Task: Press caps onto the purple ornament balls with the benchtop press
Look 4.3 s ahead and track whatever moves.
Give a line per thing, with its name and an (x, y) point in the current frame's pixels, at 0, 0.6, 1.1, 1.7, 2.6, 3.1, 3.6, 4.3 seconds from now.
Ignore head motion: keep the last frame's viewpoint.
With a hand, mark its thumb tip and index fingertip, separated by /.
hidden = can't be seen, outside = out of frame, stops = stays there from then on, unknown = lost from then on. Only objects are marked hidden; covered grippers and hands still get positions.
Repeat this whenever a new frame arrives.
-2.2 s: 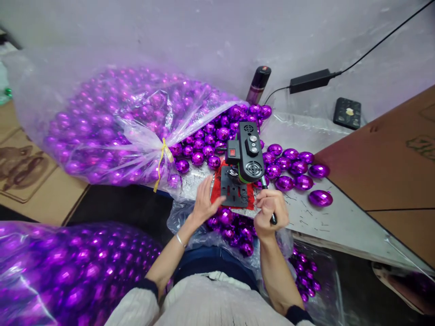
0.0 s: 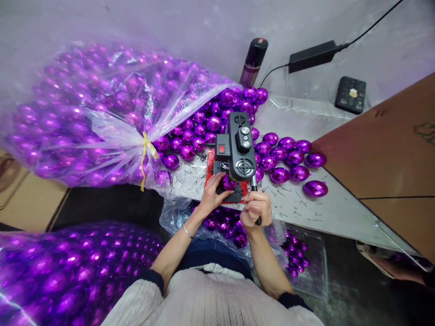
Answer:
black press lever handle: (257, 210) (251, 207) (267, 212) (264, 211) (271, 210) (260, 211) (256, 209) (272, 207)
purple ornament ball: (229, 183) (228, 182) (227, 208) hidden hidden hidden hidden hidden
purple ornament ball: (187, 152) (187, 152) (187, 152) (189, 152) (227, 181) stops
left hand: (233, 191)/(226, 174) (233, 190)/(226, 173) (227, 222)/(221, 200) (197, 158)/(191, 145) (233, 190)/(224, 172) stops
right hand: (253, 207)/(242, 207) (248, 206)/(240, 207) (260, 196)/(250, 207) (260, 198)/(248, 208) (262, 194)/(250, 205) (253, 202)/(244, 207) (250, 208)/(242, 208) (262, 194)/(250, 203)

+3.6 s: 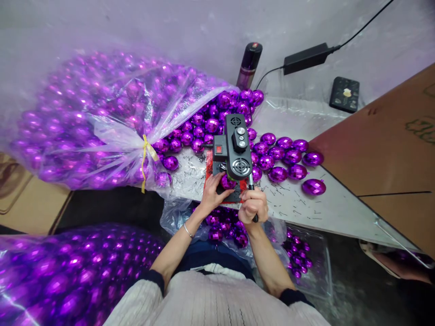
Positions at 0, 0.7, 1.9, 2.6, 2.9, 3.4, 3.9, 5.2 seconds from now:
black press lever handle: (254, 207) (269, 205) (262, 209) (268, 206) (266, 208) (255, 209) (254, 208) (261, 209)
purple ornament ball: (198, 145) (198, 145) (204, 163) (227, 181) (227, 182) (228, 182) (229, 182) hidden
left hand: (234, 190)/(225, 174) (233, 191)/(226, 174) (202, 162)/(203, 161) (229, 189)/(222, 174) (230, 190)/(224, 173) (231, 192)/(226, 174) (231, 192)/(226, 174) (206, 201)/(209, 196)
right hand: (248, 206)/(241, 207) (259, 192)/(247, 201) (255, 196)/(246, 205) (259, 192)/(249, 204) (257, 193)/(247, 203) (251, 204)/(241, 207) (251, 206)/(241, 207) (256, 196)/(246, 206)

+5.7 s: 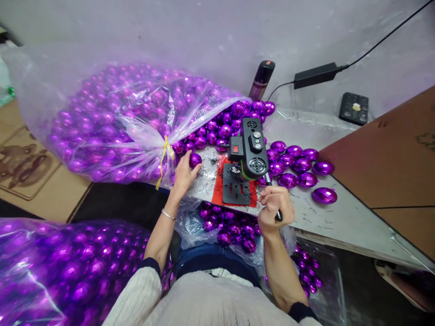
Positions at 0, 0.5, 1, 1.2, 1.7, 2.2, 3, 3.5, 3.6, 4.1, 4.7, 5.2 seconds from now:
black press lever handle: (275, 208) (286, 203) (283, 204) (280, 207) (267, 209) (263, 206) (276, 206) (275, 207) (275, 206) (281, 204) stops
purple ornament ball: (195, 160) (229, 178) (238, 184) (238, 184) (238, 185) (238, 183) hidden hidden hidden hidden hidden hidden
purple ornament ball: (177, 178) (177, 178) (177, 178) (177, 178) (177, 178) (177, 178) (177, 178) (181, 175) (190, 170) (220, 182) (231, 179) (236, 185)
left hand: (200, 165)/(194, 153) (233, 183)/(228, 172) (242, 193)/(237, 176) (242, 193)/(236, 175) (242, 193)/(235, 176) (242, 192)/(235, 176) (202, 186)/(202, 173) (189, 175)/(186, 168) (197, 170)/(190, 163) (215, 175)/(217, 177) (235, 185)/(226, 174) (240, 192)/(233, 175)
right hand: (271, 195)/(259, 205) (281, 186)/(266, 200) (275, 189)/(264, 202) (273, 193)/(262, 203) (263, 205)/(253, 205) (260, 205)/(251, 207) (271, 193)/(259, 204) (270, 195)/(259, 205) (271, 195)/(259, 205) (275, 190)/(262, 202) (275, 187)/(264, 199) (273, 191)/(262, 201)

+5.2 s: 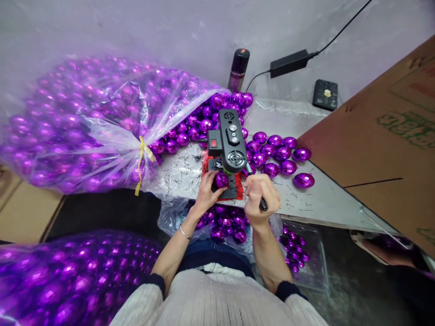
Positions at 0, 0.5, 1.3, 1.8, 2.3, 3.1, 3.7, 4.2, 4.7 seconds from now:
black press lever handle: (260, 197) (258, 200) (249, 201) (258, 201) (254, 201) (254, 201) (259, 200) (257, 200) (251, 201)
purple ornament ball: (222, 180) (224, 179) (224, 179) (224, 200) hidden hidden hidden hidden hidden
purple ornament ball: hidden hidden hidden hidden hidden (190, 158) (216, 178) (223, 180) (224, 180)
left hand: (226, 186)/(218, 171) (230, 188)/(222, 171) (230, 188)/(223, 172) (223, 208)/(223, 194) (179, 149)/(175, 141) (192, 156)/(188, 150) (221, 183)/(213, 169) (230, 187)/(222, 170) (230, 187)/(222, 173)
right hand: (252, 184)/(243, 195) (249, 189)/(242, 199) (245, 199)/(236, 202) (250, 191)/(243, 200) (248, 192)/(241, 201) (247, 192)/(240, 200) (250, 188)/(242, 198) (249, 190)/(241, 199) (247, 199)/(238, 201)

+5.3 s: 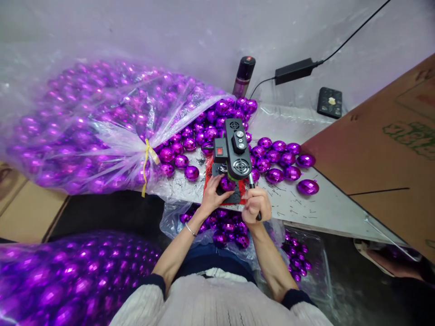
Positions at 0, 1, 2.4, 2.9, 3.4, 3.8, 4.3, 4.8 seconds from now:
black press lever handle: (257, 207) (267, 205) (258, 207) (255, 207) (251, 206) (265, 204) (261, 206) (260, 206)
purple ornament ball: (192, 173) (209, 173) (226, 184) (227, 184) (227, 184) (227, 204) hidden hidden
purple ornament ball: (181, 162) (181, 162) (181, 162) (181, 162) (181, 162) (181, 162) (182, 159) (195, 162)
left hand: (234, 191)/(225, 175) (213, 173)/(207, 169) (232, 192)/(225, 176) (232, 192)/(224, 176) (232, 191)/(225, 175) (230, 214)/(227, 196) (191, 156)/(180, 152) (204, 166)/(194, 156)
right hand: (253, 200)/(244, 206) (258, 191)/(249, 204) (252, 200)/(243, 206) (251, 205)/(241, 206) (249, 203)/(241, 206) (258, 192)/(248, 202) (255, 194)/(246, 204) (253, 196)/(246, 204)

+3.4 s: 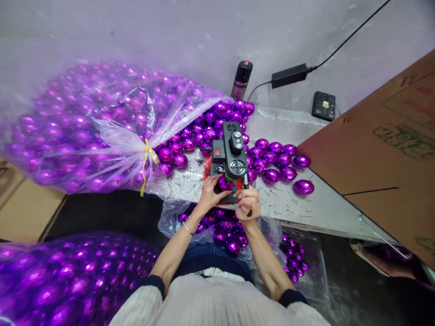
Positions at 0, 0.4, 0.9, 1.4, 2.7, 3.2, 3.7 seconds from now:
black press lever handle: (248, 204) (261, 202) (258, 203) (257, 204) (261, 194) stops
purple ornament ball: (225, 184) (225, 203) hidden hidden hidden hidden hidden
purple ornament ball: (180, 161) (180, 161) (180, 159) (194, 161) (229, 211) (298, 259) hidden
left hand: (230, 190)/(223, 175) (228, 213)/(226, 195) (190, 156)/(178, 152) (203, 166)/(193, 156) (232, 222)/(229, 200) (217, 208)/(211, 195) (185, 177)/(179, 171)
right hand: (246, 201)/(238, 204) (254, 190)/(245, 199) (252, 192)/(243, 202) (250, 193)/(243, 202) unknown

